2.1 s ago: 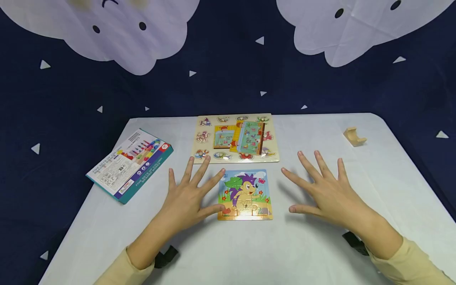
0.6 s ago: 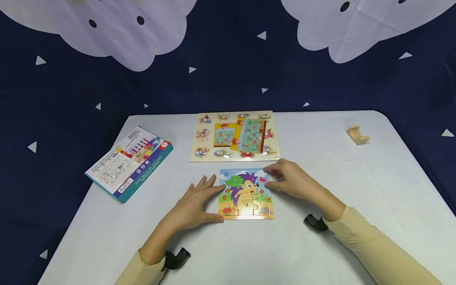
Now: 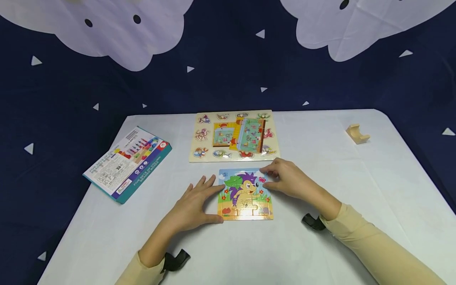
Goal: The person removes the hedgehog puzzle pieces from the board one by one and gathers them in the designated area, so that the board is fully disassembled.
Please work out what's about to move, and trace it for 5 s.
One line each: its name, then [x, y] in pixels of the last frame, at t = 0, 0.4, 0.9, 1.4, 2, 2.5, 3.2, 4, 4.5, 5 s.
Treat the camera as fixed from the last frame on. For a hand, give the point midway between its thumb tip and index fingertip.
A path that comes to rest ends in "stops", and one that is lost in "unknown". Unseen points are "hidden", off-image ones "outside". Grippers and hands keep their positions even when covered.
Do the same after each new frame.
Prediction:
light blue jigsaw piece with pink butterfly: [259, 181] [259, 181] [259, 181] [259, 181] [259, 181] [259, 181] [260, 180] [262, 175] [298, 172] [330, 172]

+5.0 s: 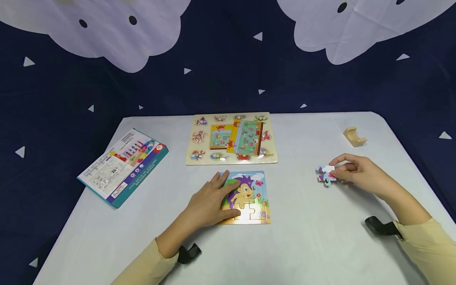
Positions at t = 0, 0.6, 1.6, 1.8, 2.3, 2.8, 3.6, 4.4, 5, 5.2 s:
light blue jigsaw piece with pink butterfly: [328, 175] [346, 179] [351, 180] [350, 179] [350, 179] [350, 180] hidden [349, 180] stops
right hand: [332, 170] [352, 174] [355, 175] [355, 174] [354, 174] [354, 176] [317, 169] [260, 183] [251, 185] [250, 186]

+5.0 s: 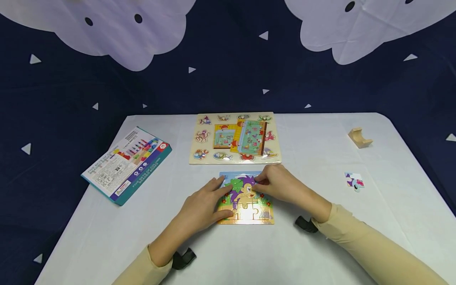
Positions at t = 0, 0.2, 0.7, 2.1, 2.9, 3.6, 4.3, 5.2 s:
left hand: [234, 201] [234, 201] [234, 201] [243, 210] stops
right hand: [254, 185] [254, 186] [255, 185] [250, 180] [250, 179] [250, 180] [246, 181] [246, 181]

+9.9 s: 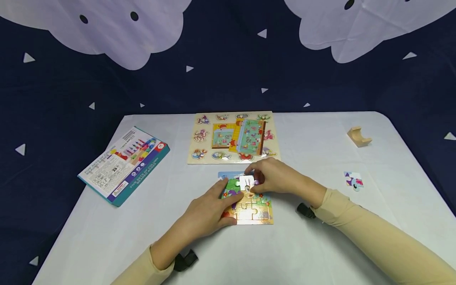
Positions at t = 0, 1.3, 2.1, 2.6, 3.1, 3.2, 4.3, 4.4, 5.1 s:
purple and green jigsaw piece: [247, 182] [290, 175] [317, 173] stops
left hand: [242, 209] [241, 209] [242, 209] [241, 209] [242, 209] [242, 209] [241, 209] [241, 208] [228, 211]
right hand: [249, 184] [294, 177] [321, 177] [322, 178] [322, 178] [322, 178] [322, 178] [322, 178] [295, 171]

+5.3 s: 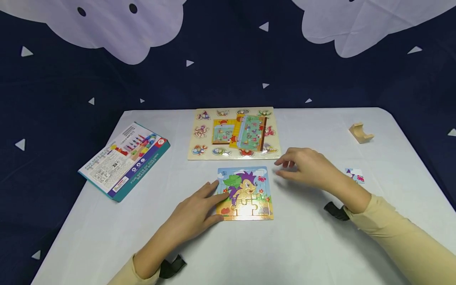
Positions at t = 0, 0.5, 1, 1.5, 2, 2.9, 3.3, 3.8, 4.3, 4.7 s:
right hand: [278, 171] [242, 181] [237, 181] [234, 180] [236, 177] [234, 183] [233, 179] [235, 178] stops

